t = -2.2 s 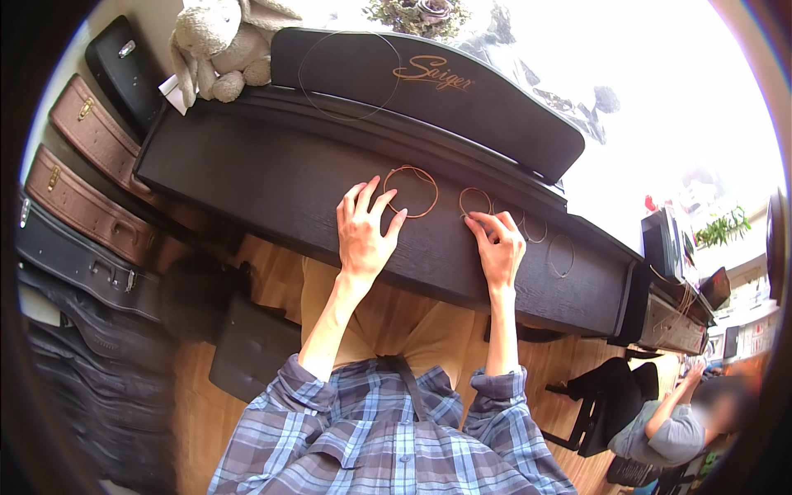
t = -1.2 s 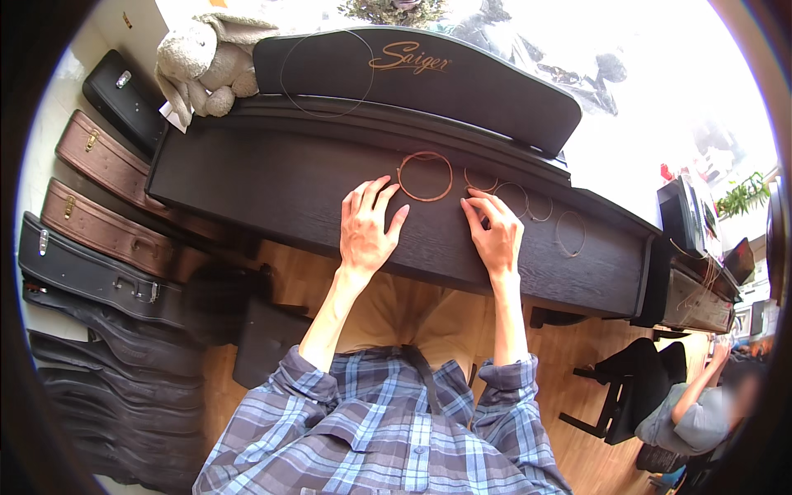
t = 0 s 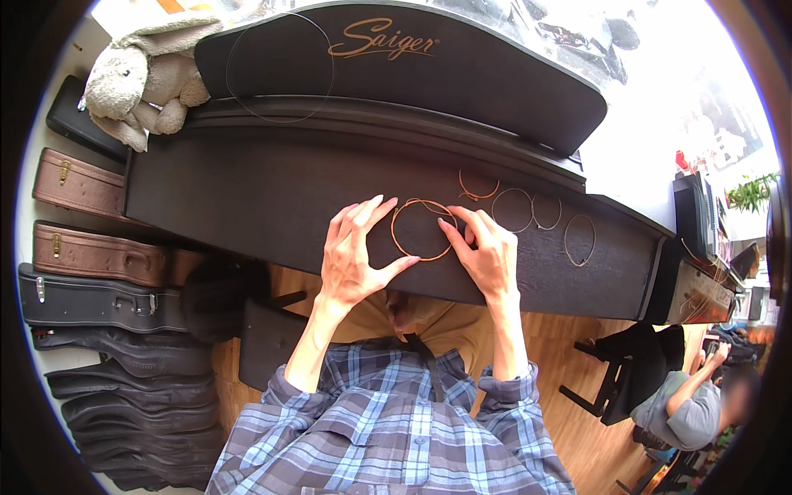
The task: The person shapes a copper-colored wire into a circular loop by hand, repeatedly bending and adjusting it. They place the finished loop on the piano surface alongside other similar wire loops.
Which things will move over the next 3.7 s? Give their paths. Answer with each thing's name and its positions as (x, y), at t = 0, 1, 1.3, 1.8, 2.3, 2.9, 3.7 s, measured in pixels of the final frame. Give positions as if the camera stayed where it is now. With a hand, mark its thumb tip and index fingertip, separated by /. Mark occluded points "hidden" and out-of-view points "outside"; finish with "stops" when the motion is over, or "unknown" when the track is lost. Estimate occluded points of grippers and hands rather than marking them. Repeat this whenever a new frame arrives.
thick copper wire coil: (423, 230) (415, 215) (407, 177) (429, 204) (429, 210) (435, 184) (435, 187)
left hand: (414, 257)/(382, 198) (379, 223)/(376, 215) (371, 216)/(365, 205) (401, 239)/(391, 212) (400, 242)/(390, 214) (397, 241)/(389, 224) (393, 239)/(386, 222)
right hand: (446, 225)/(454, 211) (428, 187)/(432, 178) (427, 191)/(427, 180) (424, 239)/(428, 215) (427, 238)/(440, 218) (431, 212)/(443, 203) (501, 246)/(507, 239)

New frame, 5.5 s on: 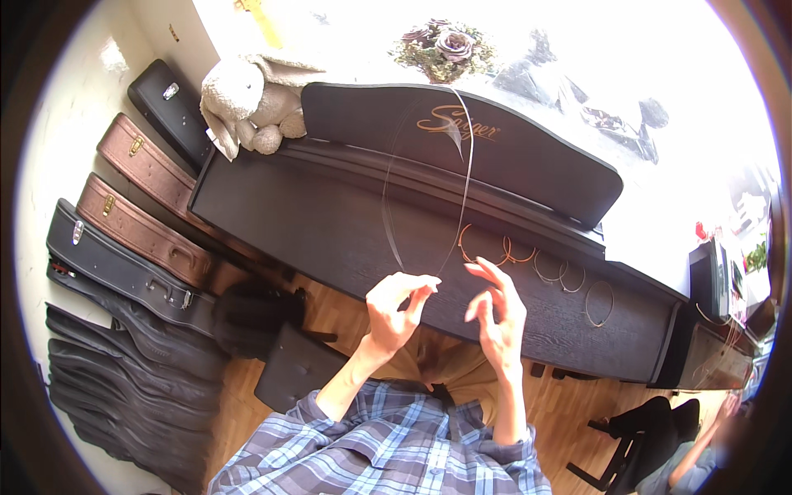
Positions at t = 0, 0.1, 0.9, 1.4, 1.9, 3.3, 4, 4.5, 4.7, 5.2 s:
long thin silver wire: (428, 198) (453, 226) (464, 268) (484, 316) (498, 312) (492, 335) (481, 340) (446, 363) (460, 360) (466, 371)
left hand: (431, 282)/(433, 278) (439, 292)/(442, 287) (425, 309)/(437, 294) (450, 297)/(438, 269) (449, 301)/(454, 303) (447, 340)/(464, 308) (438, 342)/(442, 320) (372, 347)/(362, 318) (400, 345)/(392, 323) (415, 372)/(456, 334)
right hand: (472, 294)/(482, 265) (457, 269)/(476, 228) (478, 320)/(469, 319) (520, 340)/(513, 339) (552, 304)/(545, 303) (476, 341)/(485, 325) (538, 308)/(533, 310) (551, 308)/(545, 311) (540, 304)/(536, 305) (520, 307)/(518, 309)

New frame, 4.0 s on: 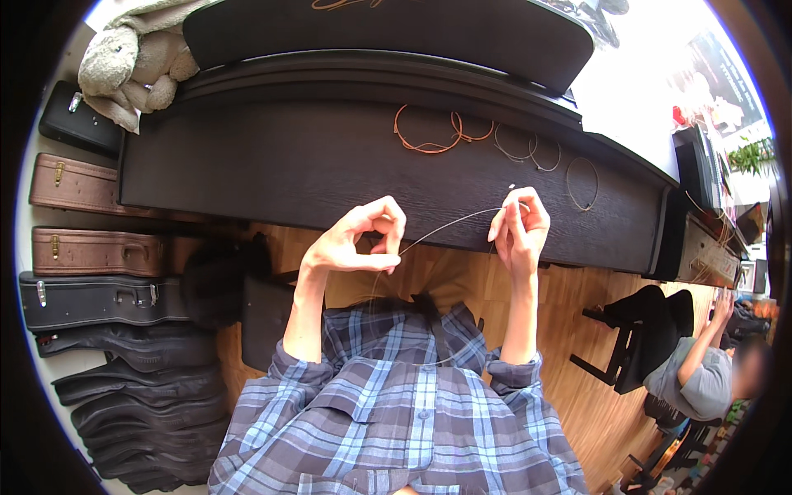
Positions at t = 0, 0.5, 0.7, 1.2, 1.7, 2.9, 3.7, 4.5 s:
long thin silver wire: (445, 254) (404, 293) (420, 286) (431, 299) (467, 246) (468, 212) (465, 209) (447, 244)
left hand: (397, 263)/(394, 235) (324, 287)/(304, 256) (354, 276)/(337, 253) (373, 309)/(413, 251) (471, 260)/(466, 221) (447, 191)/(446, 189) (455, 222)/(457, 214) (452, 218)/(459, 194)
right hand: (510, 201)/(504, 205) (526, 200)/(520, 203) (512, 197)/(507, 198) (487, 203)/(486, 205) (497, 207)/(498, 209) (467, 212)/(470, 202) (479, 209)/(488, 196) (465, 219)/(470, 211)

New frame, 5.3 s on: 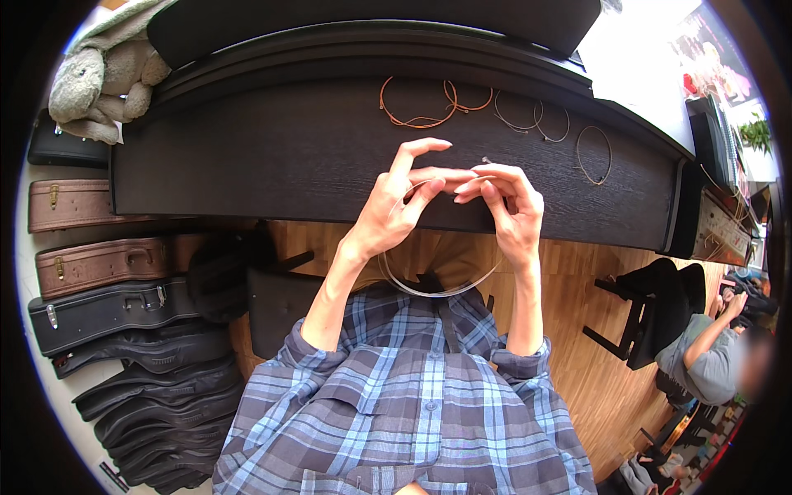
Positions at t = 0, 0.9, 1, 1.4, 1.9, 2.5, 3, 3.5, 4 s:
long thin silver wire: (443, 235) (441, 182) (435, 188) (491, 215) (515, 207) (498, 180) (501, 155) (481, 144) (468, 142)
left hand: (446, 181)/(441, 145) (458, 199)/(451, 202) (458, 203)/(449, 204) (462, 211)/(455, 206) (454, 210)/(455, 201) (434, 187)/(427, 188) (435, 185)/(429, 182) (425, 180)/(418, 181) (406, 172)/(404, 177)
right hand: (483, 183)/(474, 167) (489, 178)/(489, 149) (483, 181)/(494, 144) (480, 185)/(475, 186) (456, 216)/(456, 217) (466, 208)/(457, 201) (461, 223)/(468, 195) (480, 205)/(486, 202) (517, 194)/(520, 196)

